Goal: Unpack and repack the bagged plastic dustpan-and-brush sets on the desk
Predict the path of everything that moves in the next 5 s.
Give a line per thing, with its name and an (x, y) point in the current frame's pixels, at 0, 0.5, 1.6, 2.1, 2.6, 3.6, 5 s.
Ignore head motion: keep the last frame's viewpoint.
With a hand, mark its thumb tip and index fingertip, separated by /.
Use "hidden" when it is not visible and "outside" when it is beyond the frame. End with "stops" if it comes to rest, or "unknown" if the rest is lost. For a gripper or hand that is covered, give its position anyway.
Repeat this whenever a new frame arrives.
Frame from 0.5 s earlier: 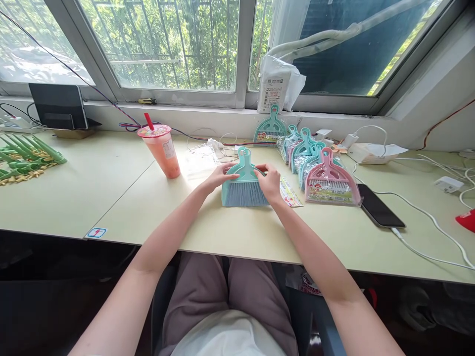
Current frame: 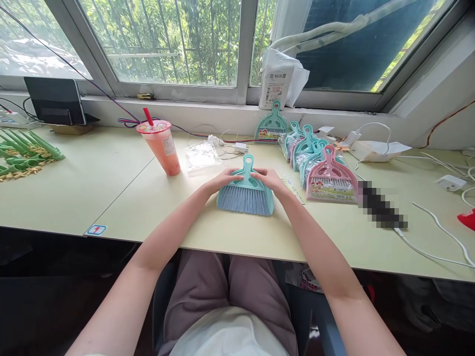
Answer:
teal plastic dustpan: (246, 192) (245, 194) (242, 185) (237, 169) (237, 169) (239, 161) (253, 162)
teal hand brush: (246, 191) (245, 193) (242, 185) (237, 171) (238, 171) (239, 161) (252, 161)
colorful paper label: (293, 191) (293, 191) (293, 191) (271, 195) (255, 191) (246, 170) (262, 166)
left hand: (245, 177)/(246, 178) (248, 177)/(245, 179) (239, 175)/(237, 177) (233, 170)/(230, 166) (235, 170)/(231, 165) (239, 171)/(231, 157) (220, 162)/(220, 163)
right hand: (247, 174)/(247, 171) (244, 176)/(246, 176) (269, 167)/(262, 165) (271, 181)/(273, 176) (259, 174)/(264, 174) (259, 162)/(263, 160) (259, 168)/(262, 166)

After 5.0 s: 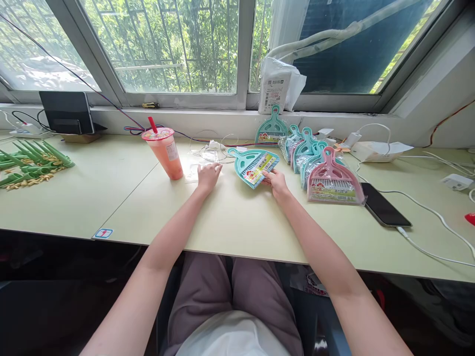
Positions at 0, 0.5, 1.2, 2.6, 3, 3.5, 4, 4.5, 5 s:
teal plastic dustpan: (254, 165) (244, 168) (243, 167) (250, 159) (250, 158) (244, 161) (246, 159) (248, 161) (253, 162)
teal hand brush: (253, 164) (243, 167) (243, 166) (249, 158) (249, 157) (243, 160) (246, 159) (248, 161) (253, 162)
colorful paper label: (260, 169) (252, 172) (252, 171) (255, 167) (256, 166) (251, 168) (253, 170) (254, 173) (257, 176)
clear plastic bag: (205, 161) (203, 161) (212, 152) (242, 143) (243, 138) (239, 140) (244, 147) (250, 151) (255, 152)
left hand: (222, 167)/(223, 167) (215, 172)/(215, 173) (212, 158)/(214, 158) (240, 167)/(243, 166) (243, 173)/(247, 170) (235, 162)/(239, 161) (243, 174)/(245, 169) (247, 178)/(248, 171) (249, 183)/(250, 173)
right hand: (260, 172)/(263, 169) (254, 173)/(255, 170) (254, 172)/(255, 169) (254, 169)/(265, 163) (255, 167)/(268, 161) (252, 169)/(263, 163) (256, 171)/(264, 165) (263, 169)/(264, 169) (271, 167)/(264, 169)

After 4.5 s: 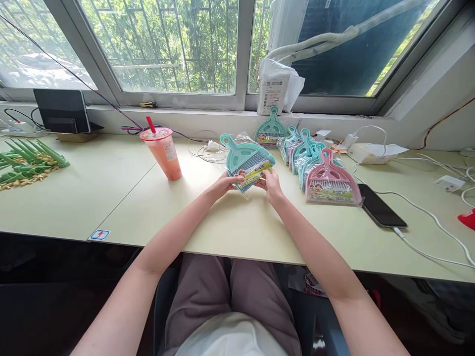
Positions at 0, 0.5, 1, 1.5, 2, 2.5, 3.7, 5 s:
clear plastic bag: (249, 151) (253, 152) (255, 152) (246, 157) (248, 158) (247, 160) (252, 162) (253, 165)
right hand: (261, 170)/(263, 170) (270, 167)/(263, 170) (273, 163)/(263, 170) (253, 171)/(255, 168) (254, 176)/(255, 168) (257, 172)/(255, 170) (268, 164)/(261, 170) (255, 171)/(261, 168)

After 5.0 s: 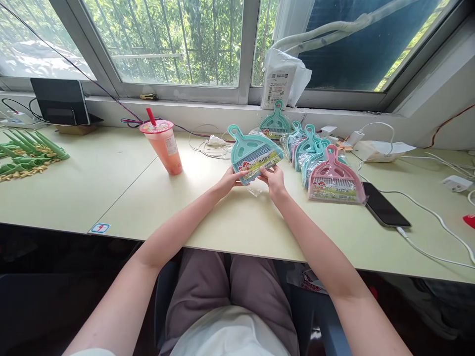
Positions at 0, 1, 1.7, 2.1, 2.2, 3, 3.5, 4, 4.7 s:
teal plastic dustpan: (254, 155) (237, 156) (245, 159) (245, 160) (247, 161) (249, 156) stops
teal hand brush: (254, 154) (237, 155) (245, 158) (245, 159) (247, 160) (249, 155) (247, 155) (247, 157) (250, 157)
colorful paper label: (259, 166) (241, 164) (247, 168) (247, 171) (248, 171) (248, 166) (246, 167) (247, 170) (249, 171)
clear plastic bag: (255, 161) (239, 159) (246, 162) (246, 164) (247, 165) (249, 160) (246, 161) (247, 163) (250, 163)
left hand: (250, 172)/(250, 167) (226, 167)/(230, 165) (238, 174)/(242, 172) (238, 173)/(240, 169) (239, 170)/(240, 165) (237, 164)/(234, 154) (235, 163)/(230, 157) unknown
right hand: (257, 167)/(264, 164) (264, 165)/(261, 162) (266, 162)/(265, 159) (263, 165)/(263, 160) (265, 165)/(264, 162) (266, 165)/(268, 161) (257, 166)/(263, 162) (256, 166)/(261, 164) (253, 169)/(263, 164)

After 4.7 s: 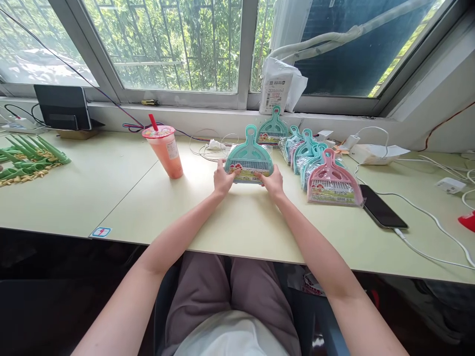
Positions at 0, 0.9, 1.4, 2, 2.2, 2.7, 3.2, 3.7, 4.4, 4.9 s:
teal plastic dustpan: (249, 160) (251, 173) (270, 164) (270, 164) (270, 165) (270, 165) (271, 166) (270, 166) stops
teal hand brush: (249, 160) (251, 172) (270, 163) (270, 163) (270, 164) (270, 164) (271, 165) (270, 165) stops
colorful paper label: (249, 174) (250, 182) (276, 172) (274, 171) (274, 172) (273, 173) (274, 172) (275, 172) (269, 173) (267, 175)
clear plastic bag: (249, 166) (250, 177) (271, 168) (271, 167) (271, 168) (271, 169) (271, 169) (271, 169) (268, 168) (267, 170)
left hand: (240, 169)/(229, 162) (240, 175)/(233, 174) (254, 169)/(251, 168) (250, 158)/(248, 164) (241, 159)/(242, 161) (240, 163)/(243, 163) (241, 163)/(244, 163) (240, 163)/(244, 162) (267, 169)/(269, 173) (264, 173)/(266, 178)
right hand: (252, 172)/(263, 167) (268, 176)/(269, 166) (258, 176)/(254, 173) (257, 179)/(252, 174) (253, 177)/(247, 173) (250, 177)/(242, 172) (251, 178)/(243, 171) (251, 178)/(243, 175) (282, 175)/(274, 168) (277, 172)/(271, 175)

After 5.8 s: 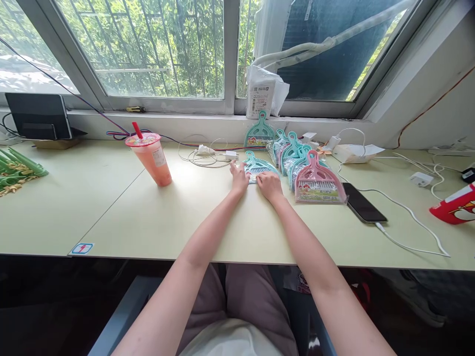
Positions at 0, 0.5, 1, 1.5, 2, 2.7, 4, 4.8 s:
colorful paper label: (253, 178) (253, 178) (255, 177) (254, 178) (258, 176) (271, 176) stops
left hand: (247, 176)/(248, 168) (242, 176)/(236, 161) (242, 176)/(238, 165) (240, 177)/(239, 165) (245, 173)/(247, 164) (238, 164)/(238, 164) (235, 170)/(235, 165) (234, 169)/(234, 165)
right hand: (258, 177)/(256, 179) (266, 177)/(263, 176) (271, 179)/(269, 170) (271, 180)/(267, 173) (269, 182)/(264, 174) (252, 179)/(243, 176) (251, 185)/(236, 175) (252, 184)/(239, 176)

